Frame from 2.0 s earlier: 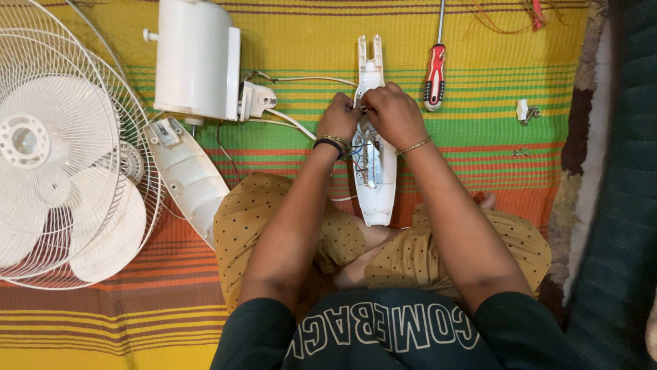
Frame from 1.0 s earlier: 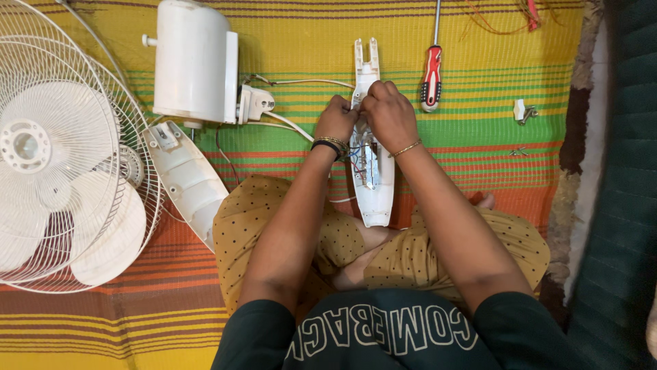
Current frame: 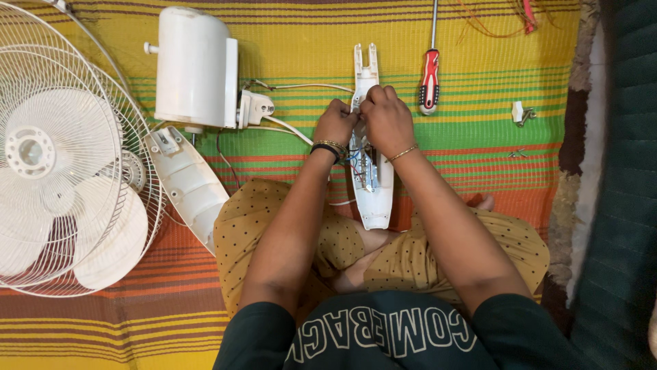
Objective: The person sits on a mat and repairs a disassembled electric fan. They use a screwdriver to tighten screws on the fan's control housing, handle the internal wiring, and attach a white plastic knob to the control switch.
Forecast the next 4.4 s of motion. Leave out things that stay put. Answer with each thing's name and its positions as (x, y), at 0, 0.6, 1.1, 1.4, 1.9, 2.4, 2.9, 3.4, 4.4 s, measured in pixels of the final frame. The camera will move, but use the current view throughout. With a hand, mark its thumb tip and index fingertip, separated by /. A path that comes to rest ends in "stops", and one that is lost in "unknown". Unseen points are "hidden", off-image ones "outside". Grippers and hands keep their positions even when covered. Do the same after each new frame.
red and white screwdriver: (431, 67) (431, 67) (431, 67) (431, 67) (431, 67) (431, 67) (430, 62) (452, 68) (401, 98)
right hand: (364, 115)/(366, 113) (364, 116)/(366, 114) (366, 117)/(364, 110) (365, 116)/(364, 112) (380, 123)/(373, 102) (378, 124)/(370, 102) (414, 105)/(438, 81) (473, 62)/(496, 45) (409, 91)/(421, 74)

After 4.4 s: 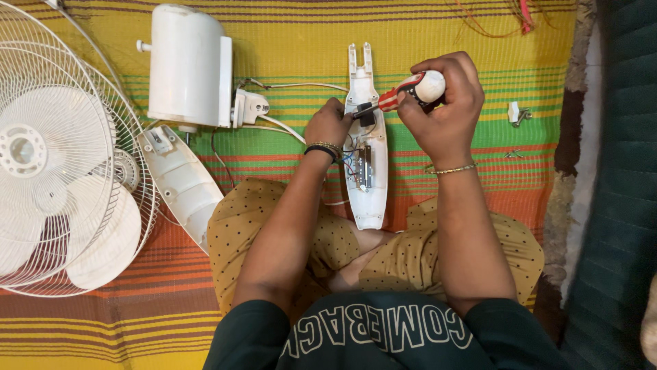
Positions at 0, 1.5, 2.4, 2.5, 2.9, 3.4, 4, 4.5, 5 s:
red and white screwdriver: (396, 98) (385, 85) (368, 78) (371, 81) (364, 90) (365, 96) (368, 107) (375, 101) (373, 102)
right hand: (405, 91)/(418, 74) (380, 88)/(409, 49) (371, 89)/(382, 56) (368, 92)/(387, 57) (363, 96)/(381, 63) (365, 104)/(362, 70) (354, 123)/(382, 81) (361, 110)/(387, 60) (367, 122)/(382, 64)

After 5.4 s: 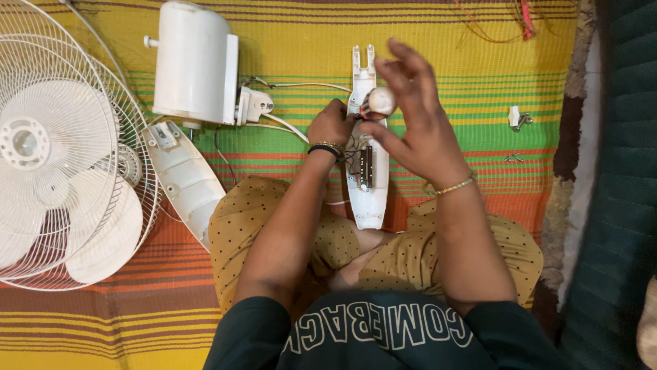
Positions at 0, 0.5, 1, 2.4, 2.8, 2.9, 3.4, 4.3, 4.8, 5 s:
red and white screwdriver: (373, 106) (373, 101) (380, 104) (387, 97) (376, 105) (382, 111) (380, 107) (383, 112) (377, 119) (395, 107)
left hand: (353, 115)/(343, 113) (353, 115)/(343, 113) (358, 111)/(344, 99) (325, 101)/(317, 96) (366, 126)/(362, 93) (377, 131)/(376, 98) (379, 122)/(380, 89) (380, 125)/(378, 95) (378, 128)/(374, 101) (383, 132)/(383, 107)
right hand: (364, 125)/(378, 77) (369, 112)/(371, 84) (377, 112)/(378, 92) (376, 100)/(382, 80) (377, 117)/(378, 85) (358, 123)/(376, 91) (366, 118)/(388, 84) (382, 126)/(386, 103) (386, 133)/(381, 106) (374, 106)/(399, 88)

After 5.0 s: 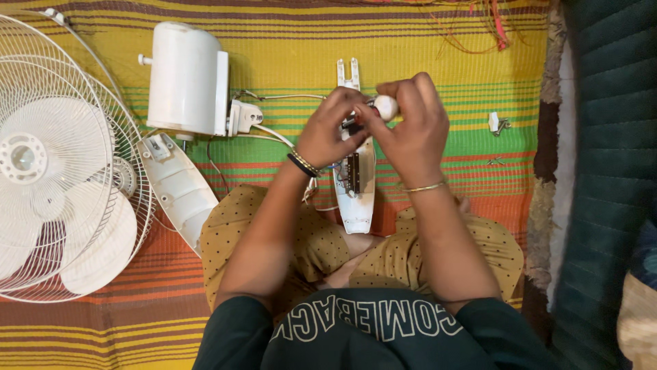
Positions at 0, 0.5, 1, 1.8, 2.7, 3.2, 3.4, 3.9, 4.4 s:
red and white screwdriver: (376, 108) (366, 110) (372, 108) (373, 110) (362, 108) (364, 109) (357, 114) (388, 105) (367, 101)
left hand: (367, 133)/(366, 109) (364, 132)/(367, 104) (370, 126)/(367, 101) (365, 129)/(366, 113) (359, 121)/(360, 99) (378, 126)/(376, 93) (373, 124)/(371, 94) (379, 126)/(377, 104) (365, 128)/(365, 95)
right hand: (354, 108)/(377, 90) (350, 121)/(371, 97) (361, 119)/(372, 90) (351, 108)/(387, 101) (371, 124)/(366, 86) (338, 114)/(379, 106) (358, 133)/(364, 95) (369, 97)/(405, 91) (349, 112)/(378, 91)

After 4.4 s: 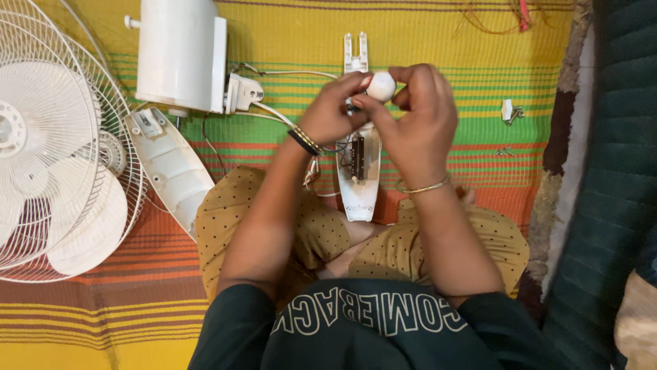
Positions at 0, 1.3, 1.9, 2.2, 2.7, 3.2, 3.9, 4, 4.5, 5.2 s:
red and white screwdriver: (376, 88) (372, 89) (371, 98) (371, 102) (373, 98) (370, 101) (370, 104) (371, 100) (364, 114) (366, 114)
left hand: (370, 117)/(374, 82) (375, 109)/(378, 72) (361, 120)/(364, 46) (371, 124)/(373, 58) (365, 116)/(377, 80) (394, 104)/(379, 81) (385, 107)/(383, 94) (386, 97)/(377, 92) (388, 117)/(386, 100) (382, 126)/(377, 100)
right hand: (358, 100)/(391, 78) (366, 101)/(379, 74) (353, 113)/(354, 87) (370, 116)/(371, 81) (366, 114)/(379, 77) (348, 113)/(377, 85) (357, 119)/(378, 90) (349, 113)/(382, 86) (351, 121)/(354, 96) (362, 126)/(357, 90)

